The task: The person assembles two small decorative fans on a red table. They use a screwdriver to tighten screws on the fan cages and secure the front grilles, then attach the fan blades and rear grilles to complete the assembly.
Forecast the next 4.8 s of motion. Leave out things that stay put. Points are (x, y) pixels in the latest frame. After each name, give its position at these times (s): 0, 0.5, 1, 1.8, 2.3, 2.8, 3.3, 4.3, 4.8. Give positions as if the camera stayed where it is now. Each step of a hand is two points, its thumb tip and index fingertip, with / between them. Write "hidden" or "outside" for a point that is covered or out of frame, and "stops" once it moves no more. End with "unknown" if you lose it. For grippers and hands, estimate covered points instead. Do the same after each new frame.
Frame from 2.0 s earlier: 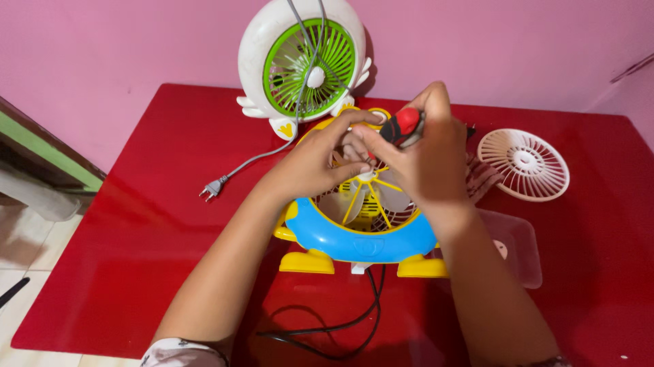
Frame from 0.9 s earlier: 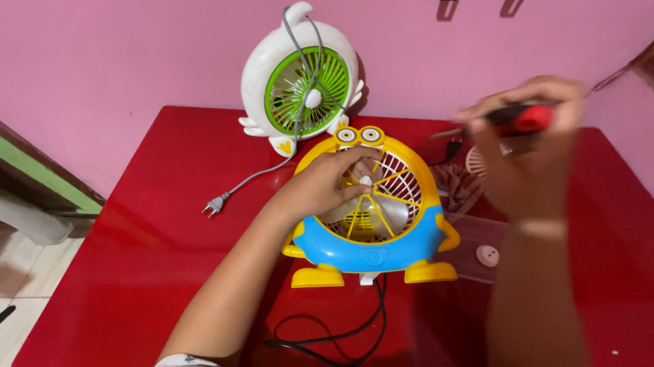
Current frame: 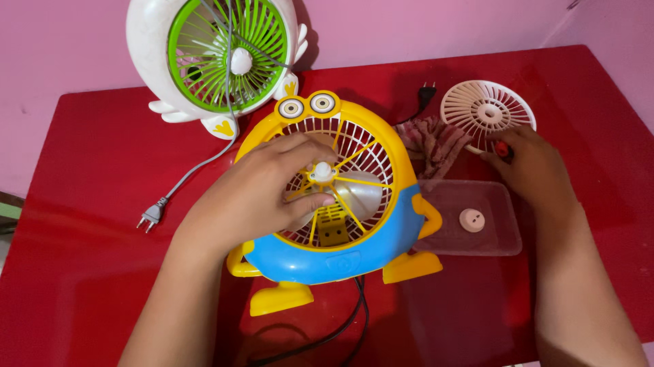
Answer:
red and black screwdriver: (501, 149) (500, 150) (502, 159) (545, 156) hidden hidden hidden hidden (428, 233)
round white fan grille: (488, 115) (494, 118) (531, 133) hidden (379, 231) (359, 213) (305, 174) (291, 187) (289, 185)
yellow and blue cartoon fan: (327, 194) (327, 193) (332, 182) (337, 180) (324, 186) (321, 184) (329, 184) stops
left hand: (330, 204)/(332, 163) (328, 183)/(325, 163) (330, 161)/(324, 143) (313, 168)/(330, 147) (311, 169)/(319, 96) (322, 169)/(353, 137) (254, 151)/(274, 121) (282, 190)/(312, 151) (277, 169)/(308, 139)
right hand: (483, 155)/(491, 132) (484, 158)/(497, 140) (491, 173)/(501, 154) (512, 155)/(525, 143) (421, 239)/(414, 227) (399, 237)/(399, 228) (398, 245)/(391, 229) (396, 223)/(401, 215) (395, 218)/(401, 206)

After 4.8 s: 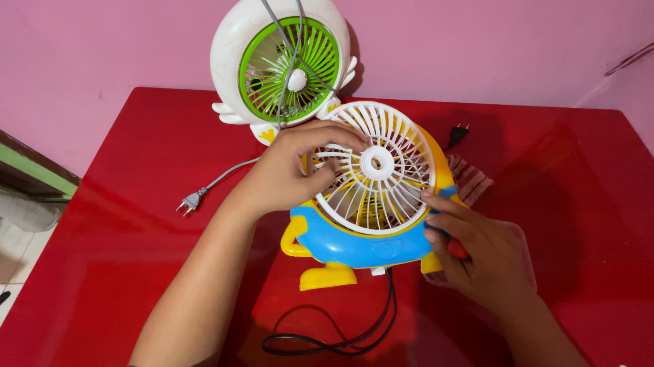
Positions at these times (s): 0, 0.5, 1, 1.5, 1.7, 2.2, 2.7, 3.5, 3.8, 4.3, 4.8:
red and black screwdriver: (458, 249) (470, 257) (470, 251) (469, 233) (464, 233) (457, 226) (453, 223) (456, 229) (454, 232) (478, 232) (508, 235)
round white fan grille: (375, 165) (371, 170) (378, 186) (378, 175) (375, 176) (378, 173) (377, 172) (378, 164) (377, 167) (373, 168) (380, 171)
left hand: (328, 172)/(361, 148) (305, 153)/(333, 112) (323, 160)/(345, 129) (329, 168)/(351, 144) (334, 164)/(348, 141) (370, 188)/(369, 155) (375, 206)/(371, 152) (353, 226)/(386, 187) (357, 232)/(379, 189) (378, 193)/(381, 154) (374, 197)/(386, 160)
right hand: (427, 232)/(434, 221) (436, 236)/(448, 220) (445, 224)/(449, 216) (446, 212)/(450, 190) (443, 213)/(446, 190) (431, 224)/(448, 171) (426, 227)/(456, 161) (426, 228)/(430, 187) (425, 229)/(426, 200) (447, 216)/(449, 197) (488, 248)/(497, 229)

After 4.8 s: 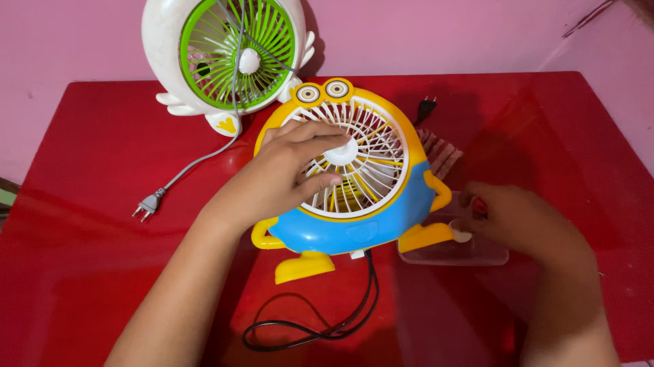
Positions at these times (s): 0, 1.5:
red and black screwdriver: (478, 207) (453, 181)
left hand: (339, 184)/(349, 143) (324, 182)/(328, 124)
right hand: (460, 222)/(468, 202) (441, 204)/(435, 176)

